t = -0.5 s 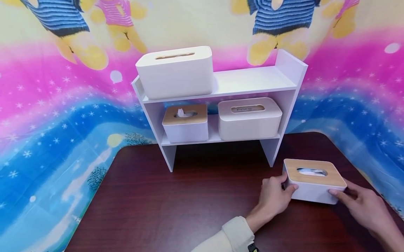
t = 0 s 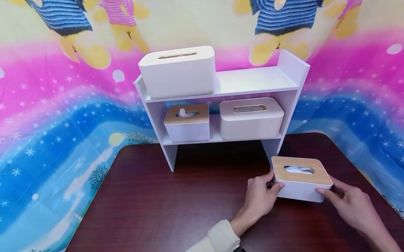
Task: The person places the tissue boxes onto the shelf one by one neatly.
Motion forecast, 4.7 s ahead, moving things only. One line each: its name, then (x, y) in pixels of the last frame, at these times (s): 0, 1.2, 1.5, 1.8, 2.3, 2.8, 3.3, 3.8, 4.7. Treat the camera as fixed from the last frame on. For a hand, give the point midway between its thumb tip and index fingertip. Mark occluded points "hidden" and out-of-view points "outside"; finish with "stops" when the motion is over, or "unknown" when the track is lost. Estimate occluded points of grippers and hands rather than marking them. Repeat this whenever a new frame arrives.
white tissue box with wooden lid: (301, 179) (254, 171) (249, 171) (245, 168) (248, 162) (252, 152) (255, 140) (259, 126) (268, 87)
left hand: (283, 176) (236, 172) (230, 173) (227, 171) (227, 165) (230, 154) (231, 140) (232, 125) (235, 84)
right hand: (327, 180) (276, 171) (270, 172) (269, 170) (271, 163) (278, 153) (285, 140) (289, 124) (303, 81)

